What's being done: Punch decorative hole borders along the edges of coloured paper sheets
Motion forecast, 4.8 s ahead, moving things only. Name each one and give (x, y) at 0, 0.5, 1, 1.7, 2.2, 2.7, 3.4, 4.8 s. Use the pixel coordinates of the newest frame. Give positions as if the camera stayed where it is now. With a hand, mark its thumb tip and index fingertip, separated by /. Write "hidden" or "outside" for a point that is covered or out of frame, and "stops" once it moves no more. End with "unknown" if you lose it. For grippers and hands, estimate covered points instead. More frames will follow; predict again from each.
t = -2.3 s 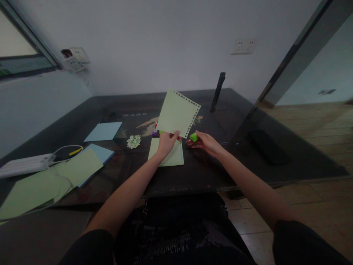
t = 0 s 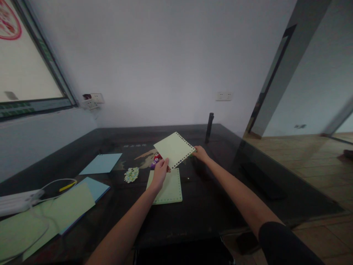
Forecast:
light green paper sheet with punched edges: (175, 149) (187, 157) (198, 159) (214, 178) (214, 180) (214, 181) (208, 183) (208, 183)
left hand: (170, 158)/(169, 166) (176, 164)/(175, 171) (180, 163)/(174, 162) (198, 181)/(200, 182) (199, 182)/(200, 182) (200, 181)/(202, 179) (156, 174)/(158, 170) (154, 173)/(156, 171)
right hand: (192, 153)/(191, 151) (196, 154)/(197, 153) (206, 156)/(206, 154) (223, 176)/(221, 176) (225, 179)/(222, 178) (224, 177)/(223, 176) (176, 174)/(176, 167) (174, 173)/(175, 171)

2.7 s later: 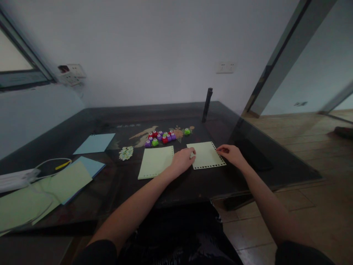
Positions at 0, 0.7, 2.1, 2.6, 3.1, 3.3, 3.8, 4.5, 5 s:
light green paper sheet with punched edges: (206, 155) (196, 157) stops
light green paper sheet with punched edges: (156, 162) (156, 162) (154, 162) (153, 155) (158, 141) (158, 140) (157, 139) (186, 125) (193, 122)
small green craft punch: (155, 143) (155, 143) (155, 143) hidden hidden hidden hidden (155, 142) (164, 139)
left hand: (194, 157)/(196, 155) (150, 152)/(152, 148) (148, 151)/(150, 149) (146, 143)/(145, 143) (152, 147)/(150, 152) (152, 146)/(149, 152) (151, 145)/(149, 149) (157, 144)/(155, 140) (167, 142)/(166, 137)
right hand: (218, 152)/(217, 152) (170, 151)/(170, 145) (169, 150)/(169, 149) (167, 147)/(166, 146) (173, 139)/(173, 138) (173, 139)/(172, 139) (172, 145)/(169, 143) (190, 138)/(190, 135) (194, 135)/(193, 133)

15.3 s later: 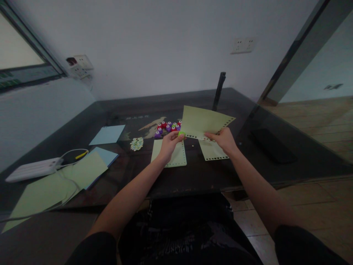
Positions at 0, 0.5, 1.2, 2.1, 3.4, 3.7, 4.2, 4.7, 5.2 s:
light green paper sheet with punched edges: (206, 123) (207, 126) (218, 131) (221, 129) (238, 122) (238, 125) (235, 126) (232, 127) (221, 132)
small green craft punch: (181, 133) (184, 135) (194, 140) (188, 140) (194, 135) (198, 125) (203, 126) (207, 123) (207, 123)
left hand: (184, 135)/(184, 133) (187, 137)/(187, 133) (197, 141)/(197, 140) (187, 134)/(193, 141) (194, 129)/(197, 134) (198, 124)/(199, 124) (205, 125)/(202, 127) (204, 122)/(206, 126) (202, 137)/(200, 138)
right hand: (204, 134)/(205, 132) (207, 134)/(208, 133) (217, 144)/(217, 140) (219, 142)/(220, 138) (236, 136)/(236, 132) (239, 137)/(240, 132) (237, 138)/(239, 133) (235, 139)/(236, 134) (232, 138)/(230, 137)

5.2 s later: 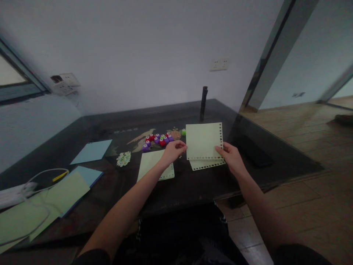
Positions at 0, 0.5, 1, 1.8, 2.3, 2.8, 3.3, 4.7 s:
light green paper sheet with punched edges: (204, 141) (203, 146) (202, 154) (202, 155) (202, 155) (202, 155) (194, 157) (194, 157)
left hand: (188, 148)/(186, 148) (191, 154)/(188, 151) (190, 160)/(191, 158) (190, 159)/(192, 159) (190, 160)/(192, 160) (190, 160)/(192, 160) (147, 153)/(150, 151) (150, 161)/(150, 151)
right hand: (215, 147)/(214, 145) (217, 147)/(218, 138) (215, 155)/(214, 150) (215, 155)/(214, 152) (216, 155)/(214, 153) (215, 154)/(214, 153) (197, 150)/(195, 150) (168, 152)/(166, 149)

